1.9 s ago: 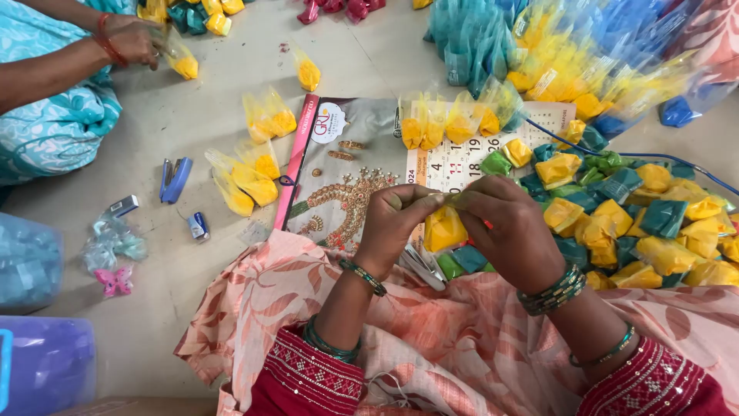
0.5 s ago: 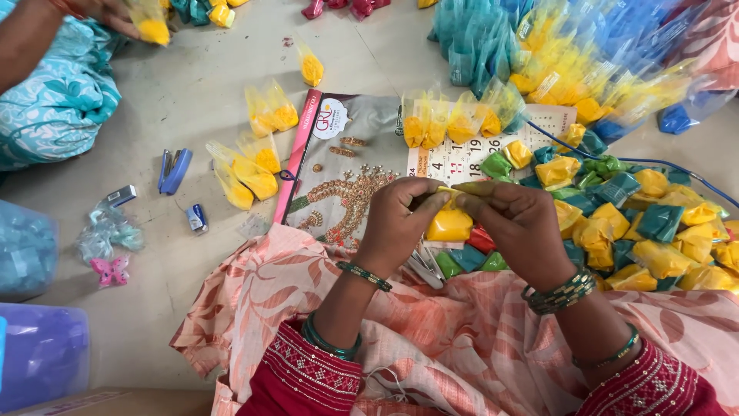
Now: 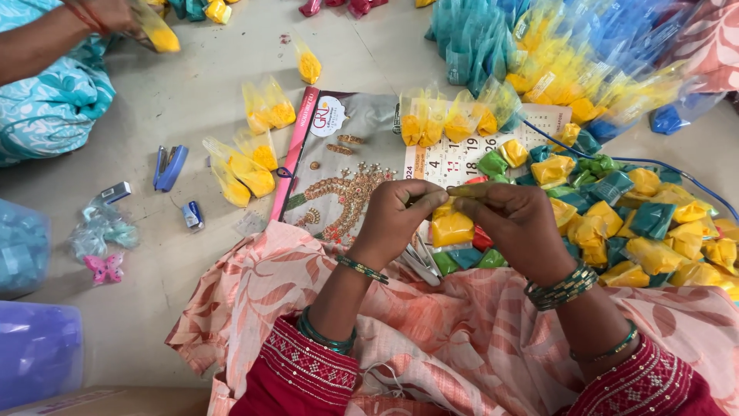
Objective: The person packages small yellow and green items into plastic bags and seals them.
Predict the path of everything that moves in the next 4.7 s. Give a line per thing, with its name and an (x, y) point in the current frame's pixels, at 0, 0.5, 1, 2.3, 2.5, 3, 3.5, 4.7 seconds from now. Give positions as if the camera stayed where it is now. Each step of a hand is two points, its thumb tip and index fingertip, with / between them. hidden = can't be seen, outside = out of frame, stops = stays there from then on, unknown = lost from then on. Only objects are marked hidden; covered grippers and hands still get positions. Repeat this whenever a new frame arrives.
small plastic bag of yellow powder: (451, 225) (445, 220) (429, 221) (434, 206) (431, 227) (455, 226) (455, 216) (456, 209)
left hand: (444, 197)/(447, 200) (434, 197)/(437, 190) (388, 176)/(387, 168) (397, 187)/(403, 181) (403, 191)/(410, 180) (451, 204)/(455, 203) (438, 190)/(445, 193) (453, 189)/(453, 184)
right hand: (464, 208)/(455, 195) (457, 199)/(451, 190) (435, 215)/(439, 213) (440, 215)/(442, 215) (440, 216)/(442, 213) (472, 204)/(469, 202) (479, 213)/(469, 193) (475, 197)/(469, 188)

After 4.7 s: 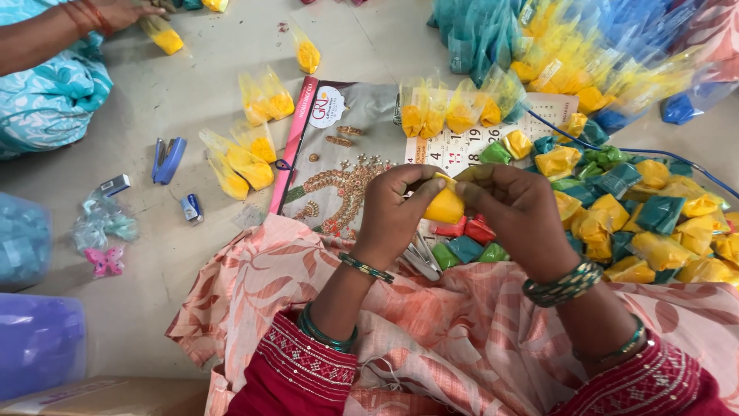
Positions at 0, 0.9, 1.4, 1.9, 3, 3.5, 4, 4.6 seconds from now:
small plastic bag of yellow powder: (445, 203) (450, 203) (445, 204) (441, 208) (430, 211) (429, 207) (431, 205) (424, 203)
left hand: (441, 182)/(442, 178) (439, 181)/(449, 181) (435, 183)/(439, 180) (437, 189)/(438, 188) (425, 190)/(428, 195) (437, 203)/(431, 192) (433, 192)/(431, 189) (432, 194)/(434, 187)
right hand: (464, 190)/(458, 182) (469, 187)/(465, 179) (468, 197)/(459, 172) (452, 192)/(451, 184) (445, 206)/(443, 195) stops

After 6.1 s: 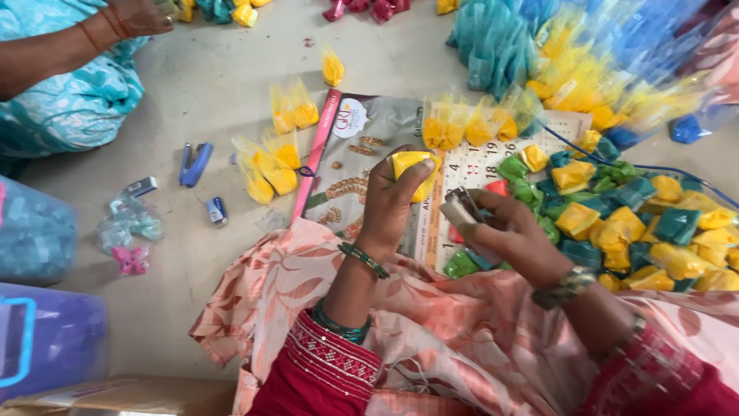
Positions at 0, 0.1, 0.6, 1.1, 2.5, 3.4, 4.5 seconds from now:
small plastic bag of yellow powder: (415, 172) (420, 175) (458, 186) (464, 192) (418, 183) (738, 173) hidden
silver metal stapler: (464, 216) (474, 215) (486, 226) (491, 226) (438, 237) (433, 261) (433, 261)
small plastic bag of yellow powder: (478, 128) (478, 128) (478, 128) (478, 128) (478, 128) (478, 128) (448, 163)
left hand: (427, 165)/(433, 167) (435, 170)/(439, 168) (472, 194)/(476, 189) (477, 200)/(485, 196) (401, 170)/(415, 172) (416, 180)/(422, 183) (411, 172)/(422, 174)
right hand: (467, 228)/(453, 205) (478, 235)/(461, 207) (475, 237)/(463, 216) (480, 238)/(470, 217) (428, 241)/(454, 228) (733, 183)/(737, 187) (486, 147)/(482, 146)

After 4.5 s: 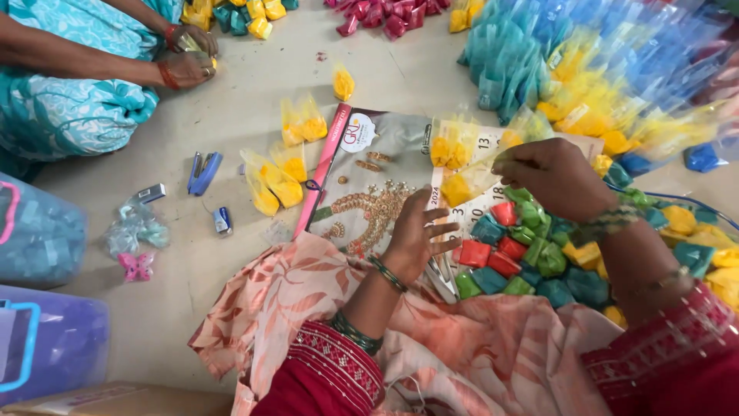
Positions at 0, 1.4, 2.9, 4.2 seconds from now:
small plastic bag of yellow powder: (464, 185) (512, 221) (528, 218) (518, 205)
left hand: (427, 192)/(437, 194) (476, 218)/(480, 226) (489, 238)/(483, 233) (501, 234)/(507, 219)
right hand: (503, 171)/(499, 170) (534, 202)/(550, 188) (571, 202)/(577, 190) (521, 244)/(546, 219)

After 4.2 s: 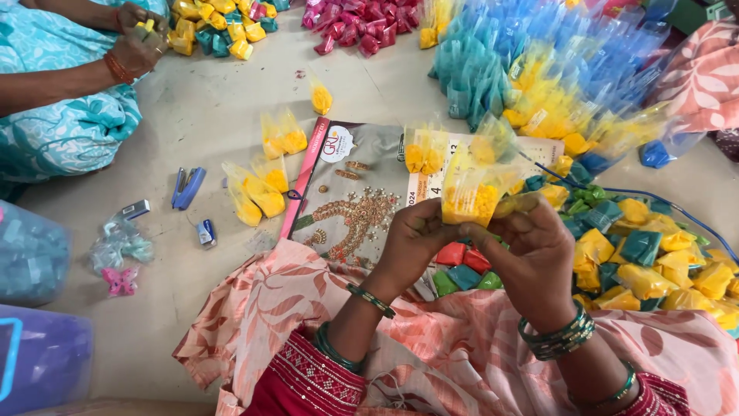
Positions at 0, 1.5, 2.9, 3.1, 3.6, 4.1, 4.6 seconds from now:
small plastic bag of yellow powder: (471, 199) (479, 205) (468, 247) (458, 242) stops
left hand: (461, 227)/(466, 213) (465, 224)/(459, 204) (461, 214)/(454, 211) (447, 205)/(439, 205) (457, 209)/(447, 205) (459, 210)/(448, 208) (460, 213)/(463, 201)
right hand: (474, 234)/(494, 209) (470, 237)/(466, 218) (508, 195)/(517, 175) (507, 210)/(521, 182) (486, 219)/(500, 180) (472, 222)/(473, 206) (487, 212)/(484, 199)

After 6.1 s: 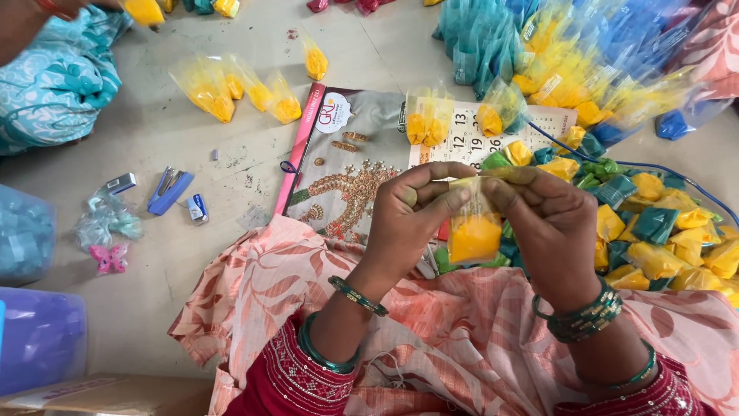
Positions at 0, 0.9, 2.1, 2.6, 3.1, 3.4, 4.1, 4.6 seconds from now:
small plastic bag of yellow powder: (475, 233) (461, 239) (441, 229) (442, 226) (433, 204) (426, 198) (426, 201) (419, 212)
left hand: (465, 194)/(473, 171) (446, 192)/(460, 190) (436, 188)/(445, 188) (446, 190)/(451, 194) (423, 173)/(431, 173) (390, 163)/(395, 157) (388, 166)/(395, 159) (386, 168)/(393, 161)
right hand: (495, 190)/(489, 176) (495, 196)/(478, 192) (478, 204)/(468, 185) (473, 206)/(465, 185) (444, 189)/(449, 182) (429, 188)/(435, 187) (436, 199)/(438, 199) (426, 202)/(430, 202)

